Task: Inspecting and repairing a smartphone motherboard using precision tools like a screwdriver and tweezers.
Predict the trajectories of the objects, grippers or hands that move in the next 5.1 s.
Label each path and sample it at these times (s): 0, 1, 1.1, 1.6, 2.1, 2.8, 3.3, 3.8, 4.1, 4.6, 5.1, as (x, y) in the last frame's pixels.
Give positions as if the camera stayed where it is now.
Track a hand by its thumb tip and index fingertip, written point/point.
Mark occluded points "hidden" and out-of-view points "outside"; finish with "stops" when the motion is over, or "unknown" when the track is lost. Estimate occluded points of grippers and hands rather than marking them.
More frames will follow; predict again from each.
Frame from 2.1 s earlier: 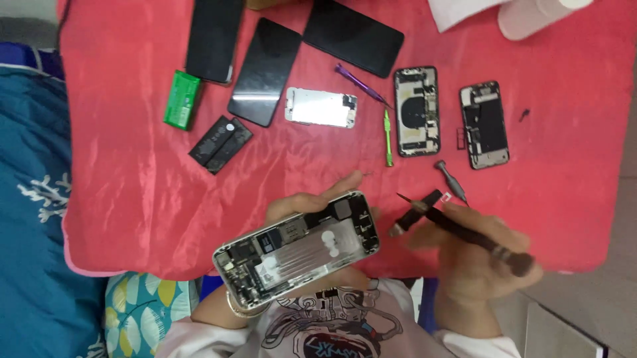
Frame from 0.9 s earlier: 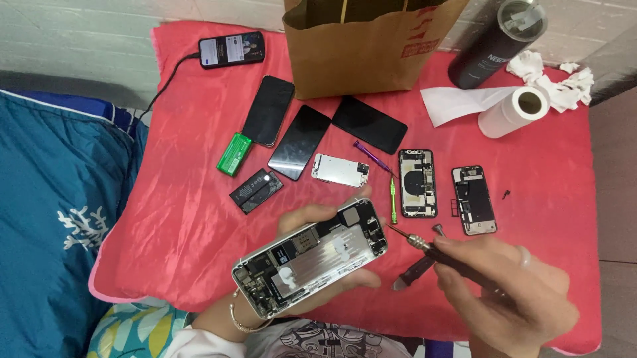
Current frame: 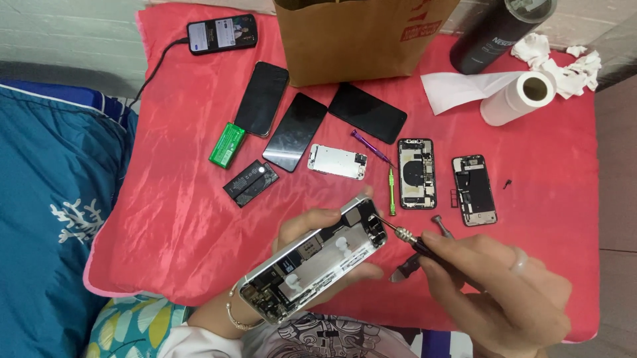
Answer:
opened silver phone chassis with motherboard: (313, 260) (323, 237) (321, 238) (319, 235) (320, 234) (318, 236) (319, 239) (322, 241) (323, 242) (326, 245) (328, 246)
black precision screwdriver: (443, 261) (425, 234) (420, 233) (419, 228) (416, 223) (413, 222) (415, 226) (417, 230) (420, 229) (420, 234) (420, 236)
left hand: (379, 279)/(338, 218) (369, 245)/(343, 199) (368, 246)/(342, 200) (364, 247)/(339, 196) (364, 247)/(338, 196) (364, 253)/(341, 198) (362, 252)/(341, 201) (369, 256)/(347, 204) (368, 252)/(348, 206) (371, 258)/(352, 207) (369, 256)/(353, 210)
right hand: (426, 244)/(434, 233) (420, 254)/(397, 222) (408, 251)/(397, 239) (398, 231)/(406, 203) (410, 226)/(402, 208) (397, 225)/(422, 217) (406, 214)/(432, 223) (406, 222)/(419, 221) (399, 242)/(446, 230) (404, 238)/(416, 219) (424, 211)/(429, 225)

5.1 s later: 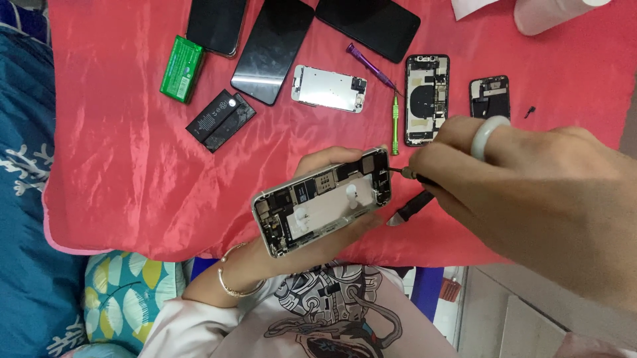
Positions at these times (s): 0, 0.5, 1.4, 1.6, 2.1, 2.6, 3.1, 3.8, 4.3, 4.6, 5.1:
opened silver phone chassis with motherboard: (321, 202) (325, 202) (329, 206) (330, 204) (330, 203) (334, 202) (236, 145) outside (416, 17) (459, 48) (478, 79)
black precision screwdriver: (443, 185) (445, 186) (446, 186) (445, 185) (445, 181) (446, 176) (508, 148) outside (522, 49) (556, 69) (585, 115)
left hand: (375, 211)/(355, 153) (380, 211)/(358, 154) (381, 217)/(362, 157) (378, 215)/(362, 155) (376, 217)/(356, 157) (373, 215)/(357, 157) (292, 158)/(256, 102) outside (472, 81)/outside (466, 115)/outside (468, 145)/outside
right hand: (451, 152)/(457, 171) (428, 193)/(470, 188) (418, 197)/(479, 187) (423, 189)/(478, 191) (419, 183)/(445, 173) (411, 175)/(430, 168) (467, 155)/(465, 130) outside (420, 88)/outside (459, 133)/(539, 10) (484, 165)/(557, 52)

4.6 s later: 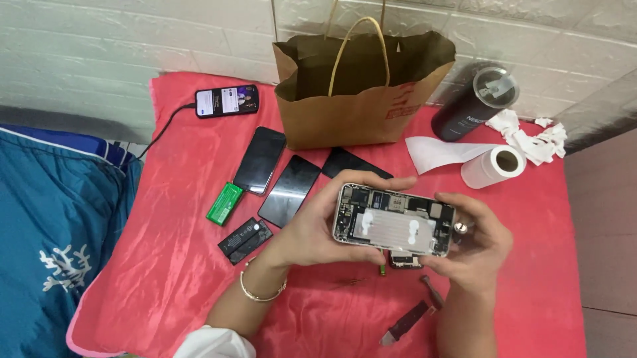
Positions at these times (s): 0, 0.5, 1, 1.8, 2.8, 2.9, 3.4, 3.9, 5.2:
opened silver phone chassis with motherboard: (393, 220) (405, 238) (395, 236) (379, 218) (390, 242) (391, 242) (389, 243) (389, 250) (389, 249)
black precision screwdriver: (460, 230) (482, 259) (457, 256) (506, 236) (428, 266) (430, 267) (430, 267) (430, 274) (422, 276)
left hand: (385, 264)/(389, 181) (383, 281)/(397, 198) (390, 266)/(398, 198) (366, 188)/(398, 166) (377, 227)/(396, 193) (378, 228)/(398, 196) (377, 231)/(398, 195) (373, 238)/(399, 206) (382, 246)/(397, 204)
right hand: (408, 265)/(446, 195) (427, 289)/(462, 218) (454, 241)/(462, 239) (492, 226)/(494, 230) (410, 260)/(418, 239) (408, 260)/(421, 240) (406, 262)/(416, 239) (413, 264)/(422, 251) (413, 288)/(416, 256)

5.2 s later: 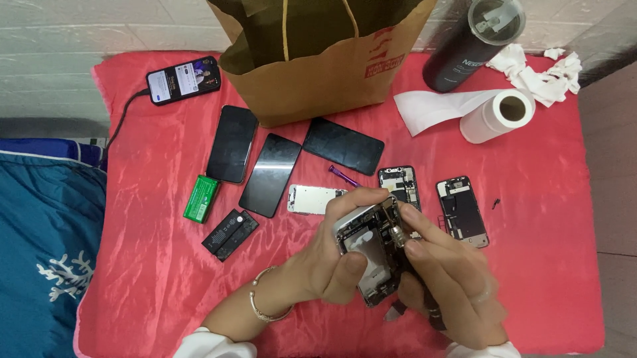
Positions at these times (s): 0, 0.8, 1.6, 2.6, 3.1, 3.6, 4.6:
opened silver phone chassis with motherboard: (370, 253) (369, 253) (366, 245) (368, 246) (375, 240) (377, 242) (370, 238)
black precision screwdriver: (416, 271) (414, 271) (412, 265) (415, 267) (428, 268) (430, 270) (440, 275)
left hand: (360, 251)/(378, 193) (358, 254)/(376, 196) (347, 233)/(375, 185) (345, 231)/(376, 187) (356, 231)/(391, 188) (357, 229)/(393, 189) (346, 221)/(385, 186)
right hand: (408, 281)/(406, 252) (418, 274)/(408, 248) (410, 262)/(400, 245) (404, 262)/(406, 238) (425, 257)/(421, 238) (427, 258)/(419, 246) (443, 258)/(426, 243)

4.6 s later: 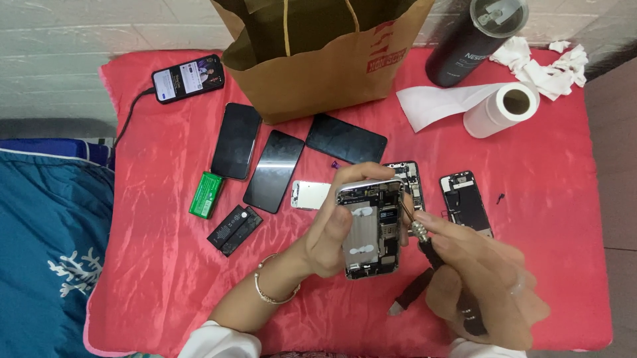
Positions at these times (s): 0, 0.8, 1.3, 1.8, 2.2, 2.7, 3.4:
opened silver phone chassis with motherboard: (370, 229) (366, 232) (366, 231) (383, 232) (388, 235) (390, 230) (396, 237)
black precision screwdriver: (441, 266) (436, 268) (430, 265) (462, 266) (460, 270) stops
left hand: (346, 212)/(385, 178) (339, 214)/(378, 184) (344, 220)/(383, 185) (372, 223)/(409, 190) (386, 218)/(415, 192) (394, 217)/(422, 193) (389, 216)/(421, 192)
right hand: (444, 249)/(426, 234) (451, 239)/(439, 224) (417, 257)/(426, 245) (453, 243)/(457, 249) (445, 244)/(455, 259) (436, 244)/(437, 236) (441, 247)/(444, 244)

